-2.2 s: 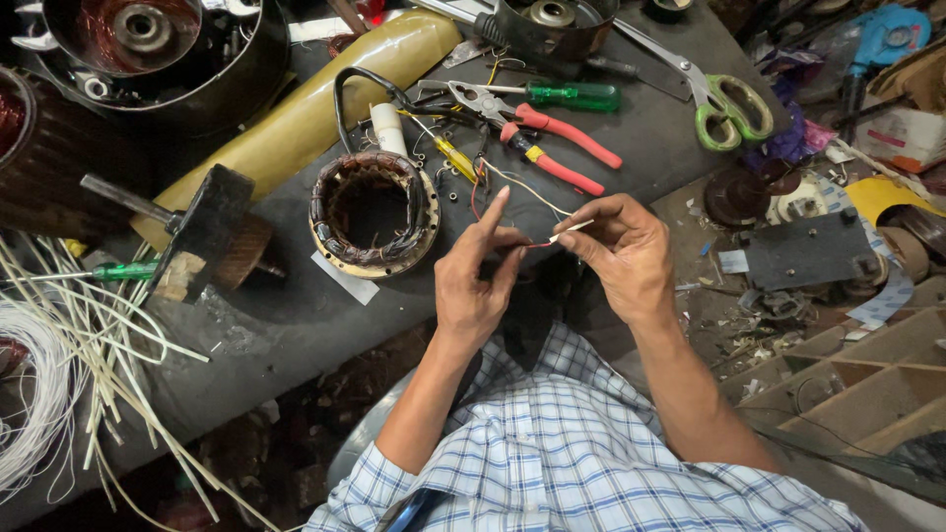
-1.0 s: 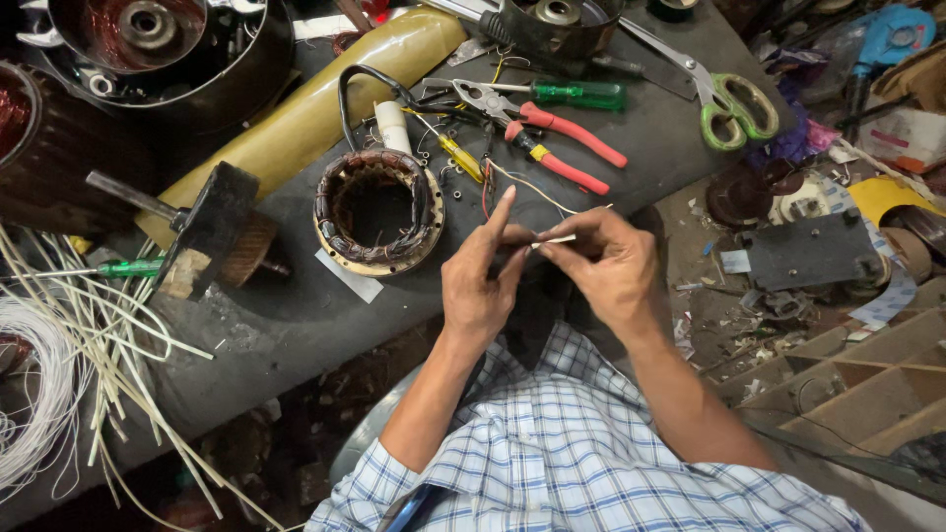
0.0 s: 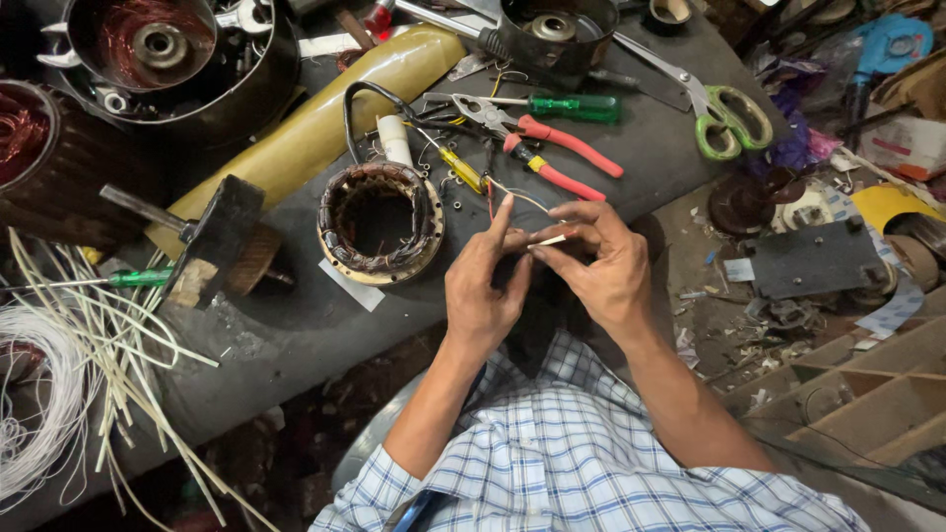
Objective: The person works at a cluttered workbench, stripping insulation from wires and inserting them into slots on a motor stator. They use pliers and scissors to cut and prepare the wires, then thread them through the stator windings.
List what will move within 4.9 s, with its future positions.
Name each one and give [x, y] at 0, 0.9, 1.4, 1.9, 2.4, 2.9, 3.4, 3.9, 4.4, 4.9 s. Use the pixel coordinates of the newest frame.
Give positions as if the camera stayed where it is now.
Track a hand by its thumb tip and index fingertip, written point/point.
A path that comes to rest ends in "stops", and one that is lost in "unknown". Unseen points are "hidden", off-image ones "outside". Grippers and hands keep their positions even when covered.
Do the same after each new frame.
short white insulation sleeve: [547, 242] [547, 249] [546, 246] [499, 263] [445, 283] hidden hidden hidden hidden hidden
red lead wire: [491, 211] [490, 214] [491, 213] [472, 224] [454, 245] [468, 210] hidden hidden hidden hidden
left hand: [527, 256]/[509, 199] [531, 256]/[541, 227] [530, 257]/[539, 230] [487, 284]/[465, 245] [401, 266]/[344, 231] [401, 264]/[331, 224] [400, 267]/[328, 226] [398, 271]/[308, 225] [391, 274]/[301, 224] [387, 275]/[292, 221]
right hand: [539, 248]/[555, 213] [578, 254]/[580, 240] [572, 242]/[576, 229] [496, 279]/[495, 262] [467, 289]/[466, 274] [443, 287]/[437, 274] [409, 268]/[408, 256] [407, 261]/[404, 225] [407, 254]/[402, 218] [411, 244]/[413, 226]

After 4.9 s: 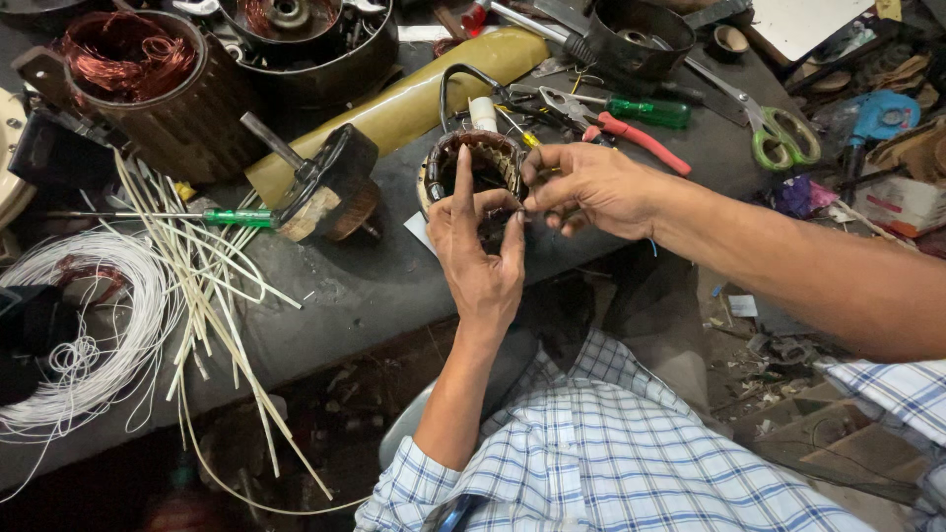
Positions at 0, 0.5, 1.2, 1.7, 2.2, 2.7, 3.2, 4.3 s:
right hand: [533, 198]/[531, 184] [547, 208]/[544, 182] [540, 209]/[544, 200] [559, 198]/[560, 178] [541, 218]/[547, 200] [560, 200]/[558, 180] [543, 220]/[551, 207] [545, 216]/[553, 203]

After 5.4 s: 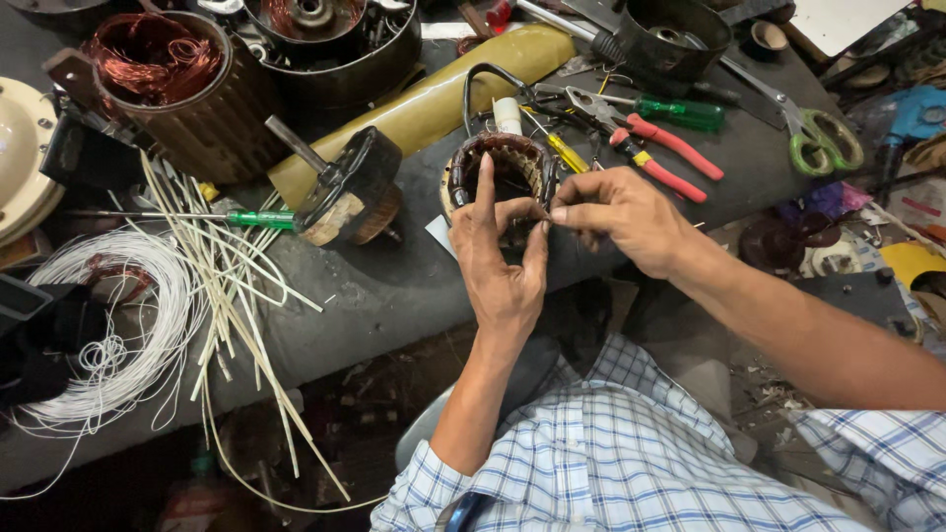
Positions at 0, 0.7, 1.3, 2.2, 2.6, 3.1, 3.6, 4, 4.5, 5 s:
left hand: [543, 226]/[483, 159] [542, 224]/[482, 158] [544, 225]/[483, 157] [545, 227]/[481, 159] [545, 226]/[484, 157] [544, 226]/[484, 158] [545, 226]/[484, 158] [544, 223]/[481, 157] [542, 222]/[485, 155] [536, 223]/[524, 141]
right hand: [557, 215]/[554, 219] [561, 223]/[570, 209] [568, 218]/[576, 195] [576, 204]/[575, 198] [567, 214]/[562, 206] [553, 214]/[555, 220] [567, 218]/[566, 198] [563, 220]/[561, 207] [553, 226]/[570, 209] [570, 226]/[573, 207]

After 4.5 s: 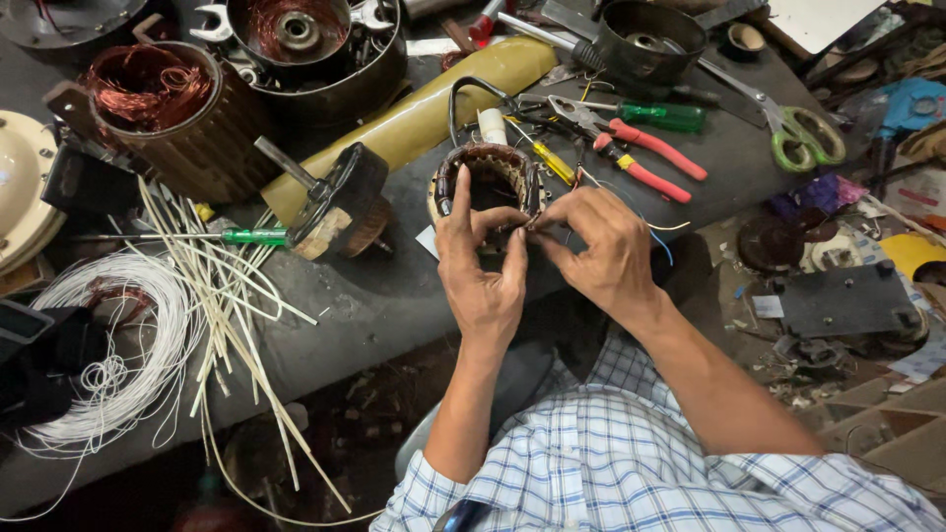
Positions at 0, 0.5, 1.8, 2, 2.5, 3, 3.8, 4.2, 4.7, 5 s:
short white insulation sleeve: hidden hidden [532, 223] [531, 221] [539, 216] [545, 215] stops
left hand: [522, 232]/[460, 171] [516, 234]/[497, 156] [518, 229]/[476, 160] stops
right hand: [534, 236]/[549, 219] [551, 235]/[552, 216] [546, 228]/[542, 212] [544, 228]/[540, 212] [540, 228]/[542, 203] [538, 226]/[542, 201] [540, 232]/[539, 210] stops

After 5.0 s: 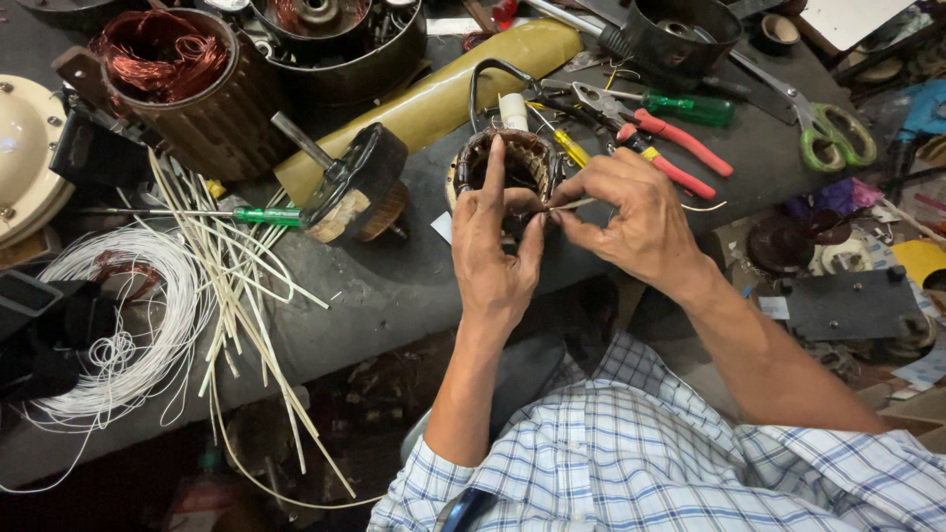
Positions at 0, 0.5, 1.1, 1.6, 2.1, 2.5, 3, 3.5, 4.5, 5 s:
short white insulation sleeve: [573, 204] [562, 208] [557, 207] [571, 203] [556, 210] [560, 204] [556, 206] [556, 208] [553, 209] [575, 207]

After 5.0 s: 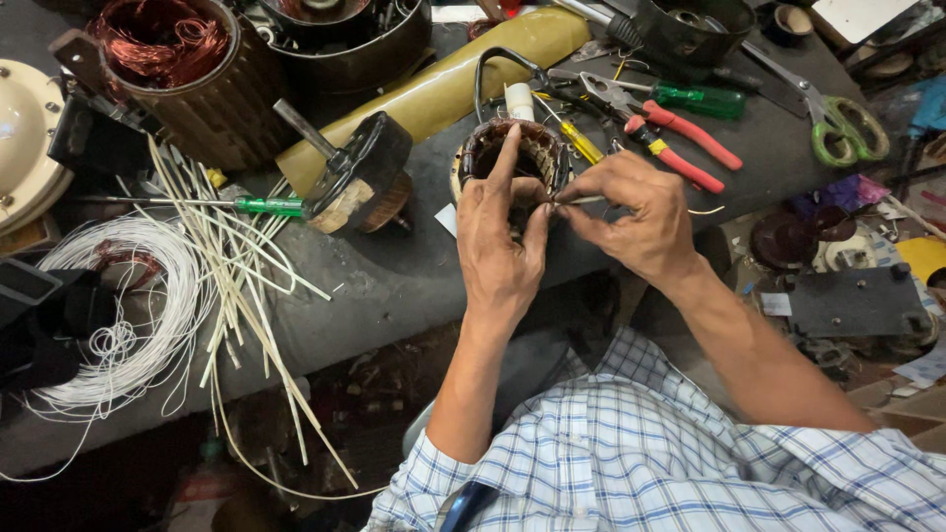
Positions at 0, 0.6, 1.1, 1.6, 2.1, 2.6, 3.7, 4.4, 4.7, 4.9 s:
short white insulation sleeve: [582, 199] [582, 200] [584, 200] [574, 200] [564, 203] [560, 202] [564, 197] stops
left hand: [547, 209]/[513, 131] [542, 213]/[507, 125] [545, 212]/[508, 128] [544, 214]/[508, 129] [545, 211]/[509, 130] [546, 210]/[506, 130] [547, 215]/[515, 144] [547, 222]/[521, 166] [548, 230]/[525, 175] [552, 231]/[526, 174]
right hand: [566, 209]/[571, 190] [562, 211]/[572, 194] [559, 208]/[571, 189] [570, 209]/[579, 190] [566, 210]/[571, 191] [581, 209]/[576, 193] [598, 192]/[595, 177] [603, 219]/[606, 200] [579, 214]/[587, 190] [580, 214]/[586, 196]

